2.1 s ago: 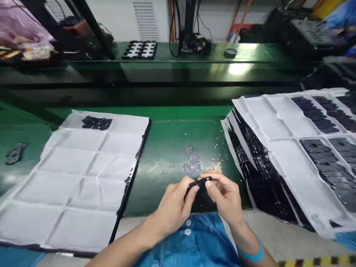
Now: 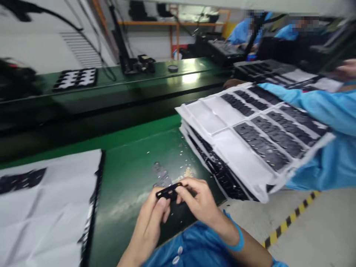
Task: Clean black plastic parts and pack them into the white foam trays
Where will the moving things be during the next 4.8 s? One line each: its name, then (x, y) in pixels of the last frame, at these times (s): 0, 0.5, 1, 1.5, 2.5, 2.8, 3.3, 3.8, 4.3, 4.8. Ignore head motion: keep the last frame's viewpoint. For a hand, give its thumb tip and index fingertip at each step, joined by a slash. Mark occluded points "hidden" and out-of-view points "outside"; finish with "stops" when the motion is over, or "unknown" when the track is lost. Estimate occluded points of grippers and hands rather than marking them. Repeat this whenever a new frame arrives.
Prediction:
black flat plastic plate: (169, 191) (170, 192) (173, 192) (185, 180) (181, 188) (181, 190) (181, 195) (175, 198) (173, 200) (174, 203)
left hand: (166, 193)/(171, 202) (159, 189)/(164, 203) (162, 189)/(168, 202) (174, 187)/(179, 188) (176, 190)/(178, 199) (175, 192)/(177, 203) (175, 199)/(176, 210) (165, 198)/(169, 210) (164, 195)/(167, 209) (162, 194)/(164, 211)
right hand: (178, 188)/(178, 197) (179, 193)/(173, 196) (182, 193)/(175, 196) (191, 179)/(189, 182) (188, 182)/(183, 183) (187, 182)/(184, 186) (188, 184)/(191, 194) (181, 188)/(185, 198) (181, 193)/(183, 199) (181, 202)/(178, 200)

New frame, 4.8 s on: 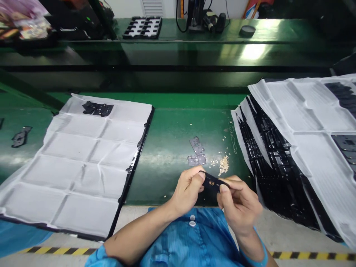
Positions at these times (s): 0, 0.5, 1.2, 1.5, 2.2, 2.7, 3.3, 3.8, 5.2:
black flat plastic plate: (214, 184) (208, 182) (197, 179) (170, 141) (168, 128) stops
black flat plastic plate: (197, 145) (197, 145) (197, 145) (197, 145) (194, 148) (209, 169) (209, 168) (208, 163) (215, 170)
left hand: (205, 171)/(200, 185) (200, 176)/(196, 189) (189, 176)/(186, 180) (167, 139)/(164, 141) (189, 151)/(187, 149) (206, 173)/(199, 186) (208, 171)/(200, 185) (207, 165)/(200, 178) (208, 162)/(202, 176)
right hand: (221, 187)/(219, 184) (216, 178)/(214, 182) (205, 171)/(207, 180) (197, 156)/(198, 152) (198, 150)/(197, 149) (221, 169)/(210, 166) (221, 165)/(210, 168) (216, 166)/(210, 159) (220, 173)/(214, 170)

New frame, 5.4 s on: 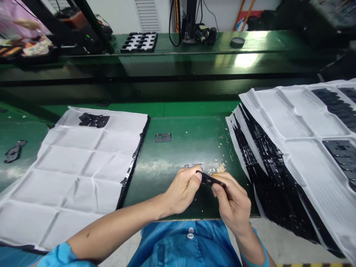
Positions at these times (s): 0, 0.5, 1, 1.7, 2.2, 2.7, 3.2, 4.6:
black flat plastic plate: (211, 179) (215, 176) (213, 179) (212, 179) (210, 180) (213, 179) (222, 166) (205, 180)
left hand: (202, 171)/(197, 186) (204, 173)/(201, 185) (204, 170)/(199, 184) (201, 170)/(198, 184) (201, 169)/(197, 183) (200, 170)/(199, 184) (205, 190)/(209, 187) (204, 183)/(198, 195)
right hand: (216, 185)/(208, 182) (220, 180)/(213, 177) (217, 184)/(211, 183) (216, 184)/(210, 182) (214, 186)/(207, 183) (216, 185)/(211, 184) (227, 171)/(221, 169) (216, 176)/(207, 175)

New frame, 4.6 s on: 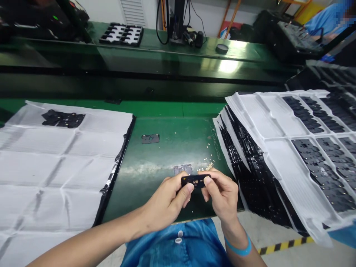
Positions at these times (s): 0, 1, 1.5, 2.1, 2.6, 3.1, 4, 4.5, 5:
black flat plastic plate: (196, 181) (189, 186) (186, 188) (192, 180) (179, 178) (166, 165) (165, 178) hidden hidden
left hand: (195, 184)/(189, 197) (184, 182)/(184, 195) (179, 176)/(177, 194) (189, 200)/(194, 189) (173, 174)/(174, 178) (166, 165)/(166, 167) (158, 168)/(157, 179) unknown
right hand: (206, 176)/(198, 175) (200, 179)/(195, 180) (196, 190)/(190, 182) (201, 176)/(196, 175) (191, 180)/(187, 174) (177, 163)/(175, 165) (170, 178)/(173, 182) (177, 171)/(177, 159) (179, 175)/(178, 164)

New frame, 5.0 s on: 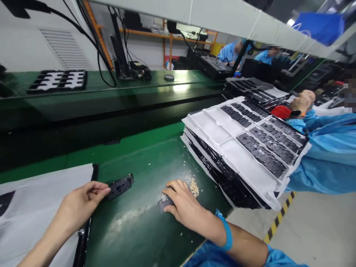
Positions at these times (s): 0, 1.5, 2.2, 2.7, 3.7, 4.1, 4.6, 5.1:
black flat plastic plate: (165, 202) (170, 209) (172, 201) (175, 202) (175, 204) (175, 203) (181, 194) (182, 191)
right hand: (166, 206)/(162, 195) (177, 200)/(176, 205) (183, 198)/(179, 198) (179, 201)/(181, 213) (181, 205)/(185, 219) (180, 203)/(185, 216) (186, 193)/(188, 204) (188, 191)/(182, 189)

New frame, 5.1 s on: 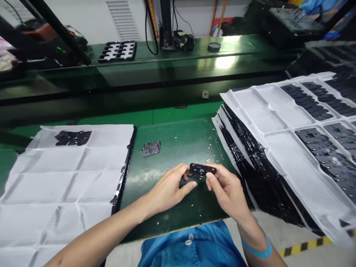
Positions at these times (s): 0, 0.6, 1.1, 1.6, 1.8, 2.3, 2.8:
black flat plastic plate: (202, 171) (199, 176) (197, 182) (189, 184) (188, 185) (187, 186) (184, 187)
left hand: (194, 179)/(192, 180) (197, 179)/(194, 192) (194, 184)/(190, 201) (180, 178)/(180, 195) (179, 181)/(180, 197) (177, 179)/(177, 197) (172, 177)/(174, 197)
right hand: (208, 173)/(202, 169) (210, 175)/(201, 174) (208, 176)/(199, 179) (198, 179)/(190, 181) (197, 179)/(189, 180) (196, 183)/(186, 182) (189, 187)/(181, 181)

